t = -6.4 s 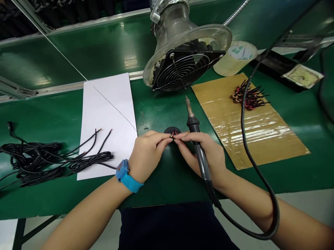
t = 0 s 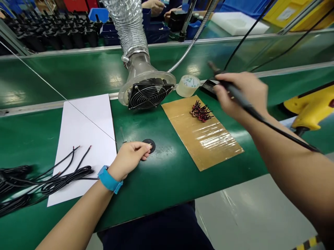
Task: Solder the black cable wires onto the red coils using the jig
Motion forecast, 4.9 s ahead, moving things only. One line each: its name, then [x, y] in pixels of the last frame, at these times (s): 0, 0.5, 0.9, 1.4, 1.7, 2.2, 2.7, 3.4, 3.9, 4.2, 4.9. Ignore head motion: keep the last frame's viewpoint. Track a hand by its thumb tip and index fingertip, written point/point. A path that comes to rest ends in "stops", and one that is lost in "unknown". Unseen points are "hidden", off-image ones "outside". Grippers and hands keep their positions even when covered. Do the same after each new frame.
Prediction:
soldering iron: [235, 92] [223, 116] [212, 137] [196, 168] [194, 167] [182, 162] [169, 154] [165, 149] [168, 148] [170, 144] [174, 151]
bundled black cable: [67, 180] [71, 179] [72, 178] [74, 176] [75, 176] [75, 176] [74, 176] [71, 178] [68, 180] [65, 183] [61, 187]
red coil with black leads: [151, 146] [150, 146] [151, 145] [150, 146] [151, 145] [150, 146] [151, 145] [149, 146] [150, 148] [148, 150] [151, 158]
left hand: [152, 146]/[152, 150] [149, 146]/[150, 149] [149, 145]/[150, 149] [150, 146]/[150, 148] [150, 146]/[151, 148] [148, 145]/[150, 150] [150, 146]/[149, 149] [146, 146]/[147, 148] [145, 148]/[144, 149] [145, 153]/[146, 153] [149, 160]/[150, 159]

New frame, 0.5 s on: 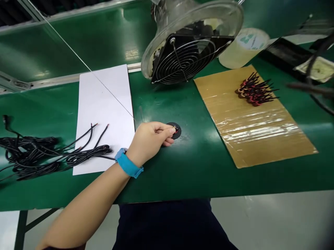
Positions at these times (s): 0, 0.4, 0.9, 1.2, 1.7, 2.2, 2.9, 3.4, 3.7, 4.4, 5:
soldering iron: [330, 89] [292, 125] [249, 167] [246, 164] [226, 155] [203, 142] [196, 135] [203, 135] [215, 130] [227, 140] [229, 144]
red coil with black leads: [176, 129] [176, 129] [176, 129] [176, 129] [176, 130] [176, 129] [174, 130] [178, 129] [179, 129] [186, 138] [185, 138]
left hand: [174, 130]/[175, 133] [175, 128]/[175, 133] [176, 130]/[175, 132] [176, 129]/[176, 132] [173, 128]/[175, 135] [175, 130]/[174, 133] [171, 129]/[171, 131] [169, 131]/[168, 133] [170, 138]/[170, 137] [178, 147]/[179, 145] [177, 147]/[180, 146]

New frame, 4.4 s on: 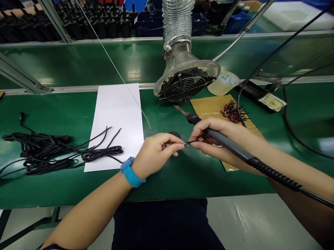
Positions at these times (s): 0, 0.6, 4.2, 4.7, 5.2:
soldering iron: [219, 138] [221, 142] hidden hidden [278, 135]
bundled black cable: [102, 153] [101, 153] [60, 94] stops
red coil with black leads: [187, 144] [185, 144] [124, 90] stops
bundled black cable: hidden hidden [57, 165] outside hidden
left hand: [185, 145]/[184, 145] [184, 145]/[185, 145] [82, 149]/[85, 147] outside unknown

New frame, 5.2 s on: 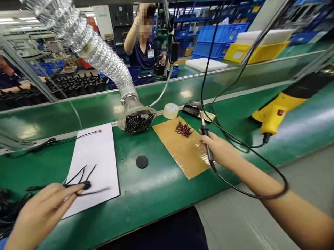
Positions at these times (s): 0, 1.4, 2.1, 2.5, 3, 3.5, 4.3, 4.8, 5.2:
soldering iron: [207, 144] [154, 157] [158, 154] [158, 154] [158, 154] [157, 157] [148, 167] [147, 169] [146, 165]
bundled black cable: hidden [71, 189] [82, 177] [84, 176] [84, 177] [77, 184] [71, 189] stops
red coil with black leads: hidden [141, 161] [144, 159] [145, 158] [144, 163] [144, 163] [141, 164] [137, 165] [135, 165]
right hand: [202, 145]/[201, 146] [146, 165]/[147, 161] [150, 161]/[151, 158] [150, 159]/[150, 157] [152, 160]/[151, 156] [146, 163]/[150, 161] [145, 167]/[141, 170] [143, 168]/[139, 170] [135, 167]/[135, 163]

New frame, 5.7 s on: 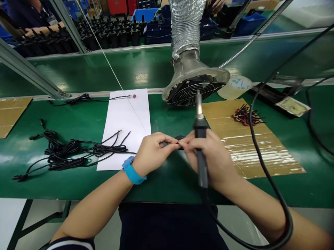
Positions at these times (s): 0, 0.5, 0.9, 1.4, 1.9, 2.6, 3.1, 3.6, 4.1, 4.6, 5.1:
soldering iron: [201, 147] [214, 141] [221, 145] [224, 148] [204, 145] [200, 144] [221, 149] [241, 176] [234, 176] stops
bundled black cable: [110, 149] [113, 150] [114, 149] [117, 149] [116, 148] [119, 147] stops
red coil with black leads: [180, 144] [179, 138] [182, 139] [187, 140] [182, 142] [180, 142] [185, 142] stops
left hand: [177, 145]/[178, 145] [178, 140]/[178, 136] [179, 140]/[182, 136] [187, 144]/[188, 142] [180, 143]/[180, 145] [177, 142]/[175, 146] [179, 144]/[179, 147] [181, 143]/[182, 145] stops
right hand: [184, 146]/[185, 151] [183, 137]/[197, 131] [188, 141]/[210, 136] [190, 141]/[214, 138] [186, 147]/[196, 140] [189, 144]/[188, 146] [200, 147]/[200, 148] [216, 171]/[220, 158] [210, 170]/[213, 157] [210, 169]/[212, 157] [212, 168]/[210, 157]

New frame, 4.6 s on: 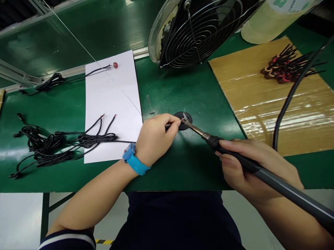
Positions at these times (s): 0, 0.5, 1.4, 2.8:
soldering iron: [253, 167] [252, 168] [219, 143] [216, 133]
right hand: [217, 154]/[221, 140] [220, 154]/[218, 141] [197, 132]/[190, 127] [189, 124]/[192, 120]

